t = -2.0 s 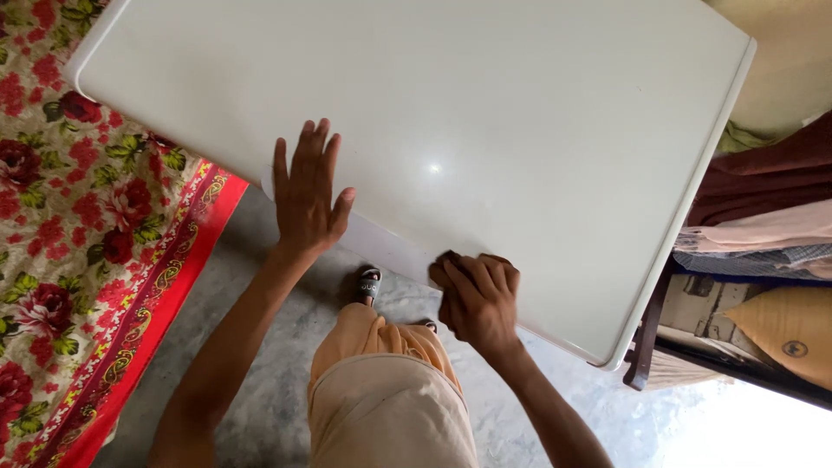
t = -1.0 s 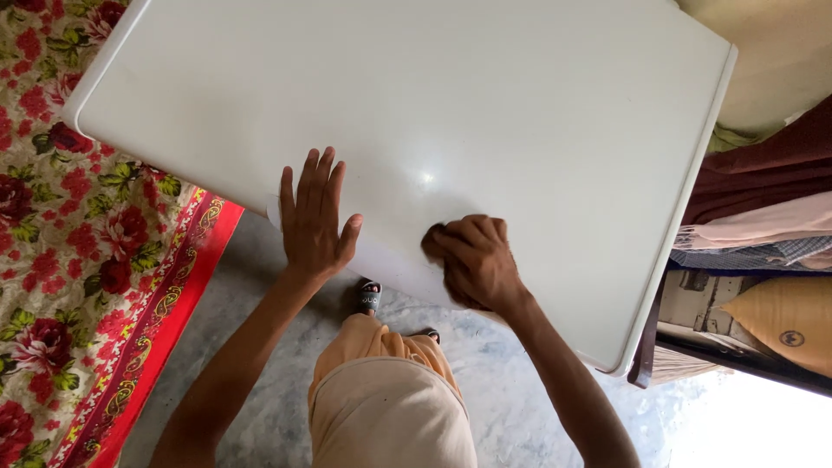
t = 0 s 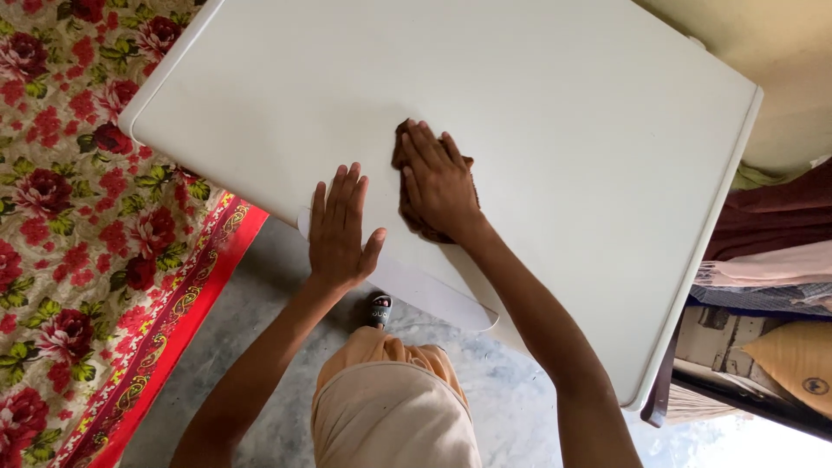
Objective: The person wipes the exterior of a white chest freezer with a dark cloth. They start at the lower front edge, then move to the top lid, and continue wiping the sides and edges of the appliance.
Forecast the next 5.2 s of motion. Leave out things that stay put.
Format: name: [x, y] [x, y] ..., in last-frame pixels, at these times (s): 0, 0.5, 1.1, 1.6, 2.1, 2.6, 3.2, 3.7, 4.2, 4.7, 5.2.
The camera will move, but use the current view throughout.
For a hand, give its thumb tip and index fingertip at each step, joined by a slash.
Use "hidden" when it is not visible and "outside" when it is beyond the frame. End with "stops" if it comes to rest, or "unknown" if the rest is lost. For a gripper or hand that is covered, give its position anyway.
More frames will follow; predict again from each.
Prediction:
dark brown cloth: [426, 185] [565, 194] [659, 271] [624, 356] [639, 413] [652, 404] [676, 351] [667, 371] [654, 401] [671, 368] [689, 309]
left hand: [382, 226]/[361, 177] [396, 221]/[376, 174] [509, 283]/[510, 233] [575, 363]/[595, 320] [627, 418]/[652, 390] [648, 410]/[654, 378] [669, 354]/[675, 327] [649, 377]/[662, 350] [648, 417]/[648, 374] [662, 381]/[664, 345] [683, 319]/[691, 288]
right hand: [409, 168]/[406, 134] [561, 170]/[570, 146] [673, 248]/[691, 230] [642, 335]/[660, 320] [646, 398]/[658, 381] [656, 384]/[659, 369] [681, 332]/[683, 318] [670, 357]/[672, 342] [653, 384]/[656, 368] [670, 352]/[672, 338] [692, 293]/[694, 281]

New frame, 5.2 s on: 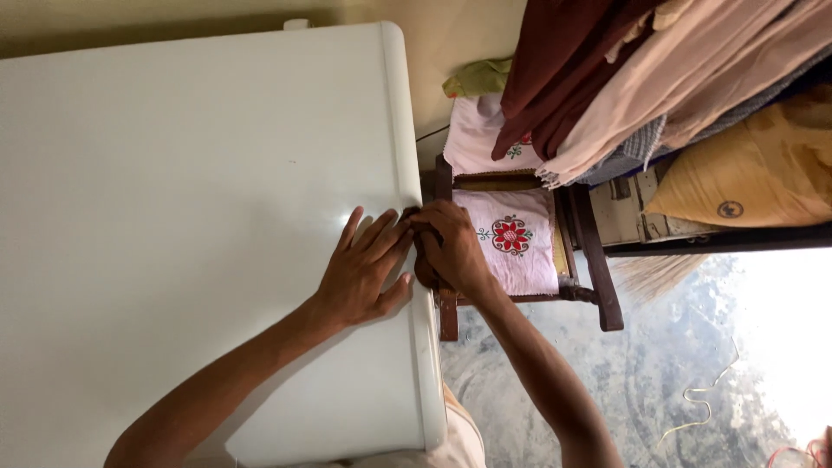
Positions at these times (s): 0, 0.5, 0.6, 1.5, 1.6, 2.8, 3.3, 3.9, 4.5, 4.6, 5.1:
dark brown cloth: [429, 251] [428, 153] [427, 132] [445, 49] [449, 52] [439, 204] [447, 315] [444, 398] [405, 409] [398, 398] [341, 381]
left hand: [407, 275]/[406, 233] [402, 163]/[401, 128] [404, 143]/[402, 108] [417, 52]/[412, 32] [416, 54]/[412, 38] [400, 210]/[406, 188] [411, 328]/[422, 296] [395, 419]/[407, 371] [360, 392]/[361, 336] [352, 391]/[354, 331] [333, 381]/[334, 362]
right hand: [424, 231]/[415, 219] [418, 123]/[409, 117] [419, 102]/[410, 96] [420, 17]/[421, 14] [420, 20]/[421, 17] [416, 167]/[417, 166] [432, 284]/[428, 275] [420, 371]/[419, 362] [417, 366]/[409, 344] [407, 359]/[402, 339] [340, 382]/[339, 349]

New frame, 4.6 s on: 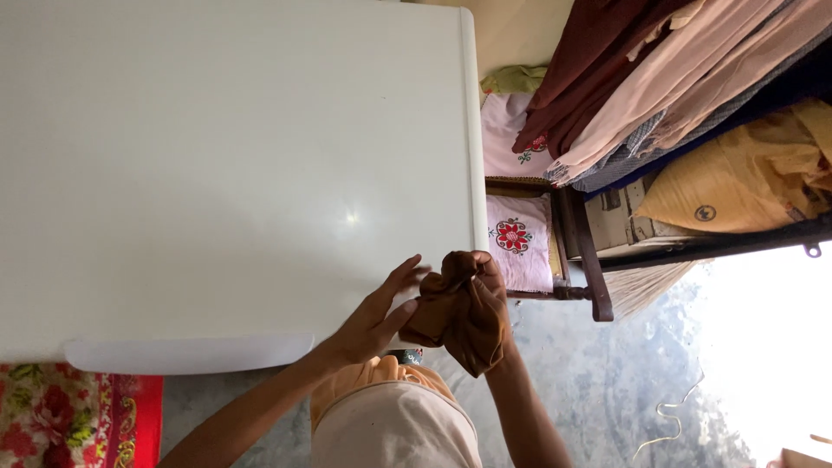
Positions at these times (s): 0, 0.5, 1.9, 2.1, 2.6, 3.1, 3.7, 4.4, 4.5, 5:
dark brown cloth: [458, 312] [400, 301] [422, 302] [422, 290] [406, 244] [426, 171] [437, 86] [448, 30] [444, 28] [441, 26]
left hand: [414, 306]/[416, 258] [393, 301]/[391, 288] [305, 279]/[315, 245] [309, 282]/[318, 238] [311, 285]/[324, 242] [305, 194]/[312, 151] [308, 174]/[311, 128] stops
right hand: [473, 274]/[468, 259] [404, 298]/[402, 272] [419, 304]/[436, 279] [414, 291]/[432, 266] [387, 247]/[415, 209] [416, 164]/[432, 133] [427, 77]/[446, 49] [436, 13]/outside [432, 8]/outside [431, 6]/outside

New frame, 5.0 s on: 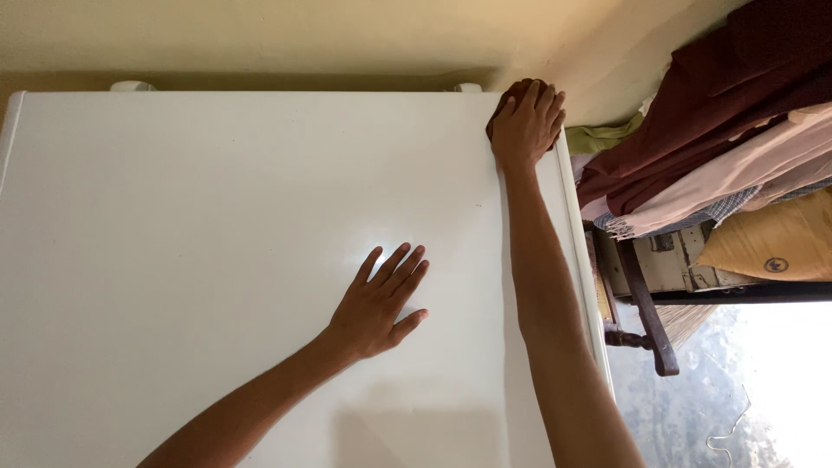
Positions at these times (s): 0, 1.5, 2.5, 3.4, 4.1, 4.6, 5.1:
dark brown cloth: [520, 117] [498, 99] [514, 97] [518, 113] [448, 129] [524, 115] [525, 148]
right hand: [510, 99]/[536, 81] [471, 78]/[494, 92] [495, 72]/[504, 87] [498, 86]/[511, 82] [435, 112]/[437, 99] [519, 90]/[521, 80] [522, 129]/[536, 111]

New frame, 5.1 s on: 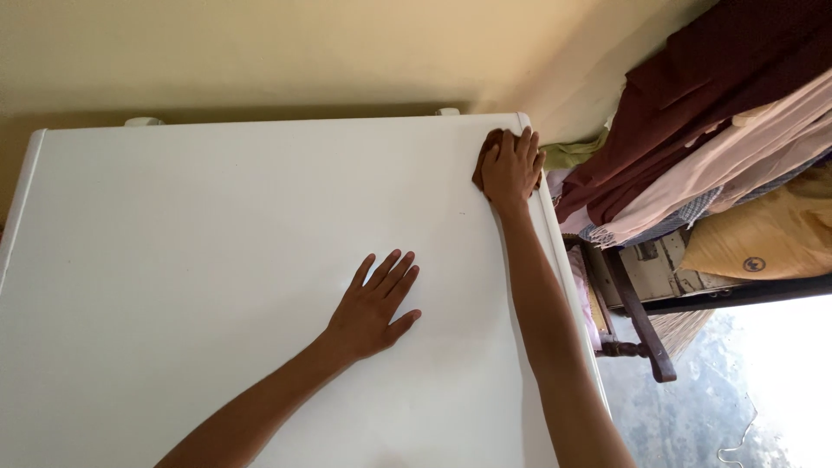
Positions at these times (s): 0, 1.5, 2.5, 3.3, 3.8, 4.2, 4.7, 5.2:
dark brown cloth: [502, 164] [480, 144] [396, 152] [503, 164] [508, 181] [505, 183] [505, 190] [474, 186]
left hand: [417, 313]/[413, 268] [415, 307]/[411, 263] [417, 305]/[414, 261] [418, 311]/[416, 266] [420, 311]/[417, 267] [418, 310]/[415, 267] [414, 308]/[411, 265] [391, 297]/[389, 254]
right hand: [496, 147]/[509, 130] [462, 141]/[483, 114] [382, 153]/[387, 127] [488, 162]/[501, 137] [494, 180]/[510, 154] [492, 181]/[506, 155] [491, 187]/[510, 163] [450, 182]/[484, 161]

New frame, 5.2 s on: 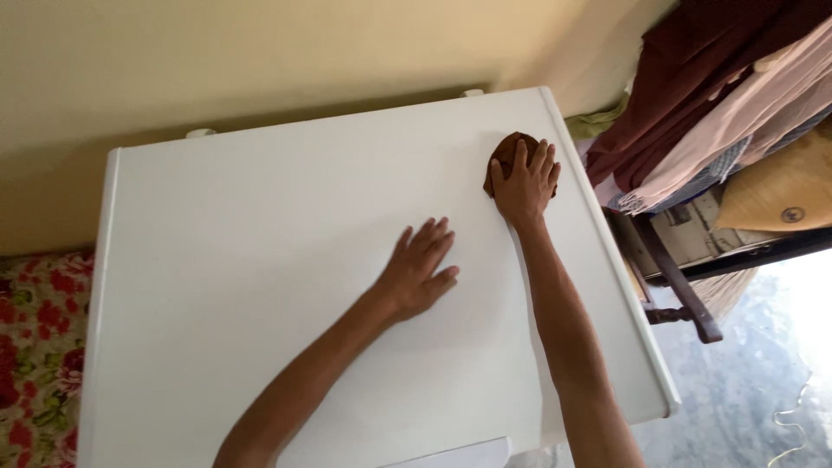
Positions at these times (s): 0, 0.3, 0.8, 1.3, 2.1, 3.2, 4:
dark brown cloth: [517, 165] [473, 157] [406, 132] [371, 148] [475, 157] [536, 217] [410, 164]
left hand: [454, 270]/[446, 232] [354, 246]/[346, 212] [342, 243]/[334, 211] [341, 242]/[334, 210] [344, 240]/[338, 210] [299, 260]/[283, 221] [299, 264]/[278, 227]
right hand: [494, 163]/[525, 140] [447, 157]/[478, 132] [381, 132]/[402, 105] [353, 155]/[361, 127] [457, 160]/[472, 135] [515, 211]/[546, 193] [388, 166]/[413, 139]

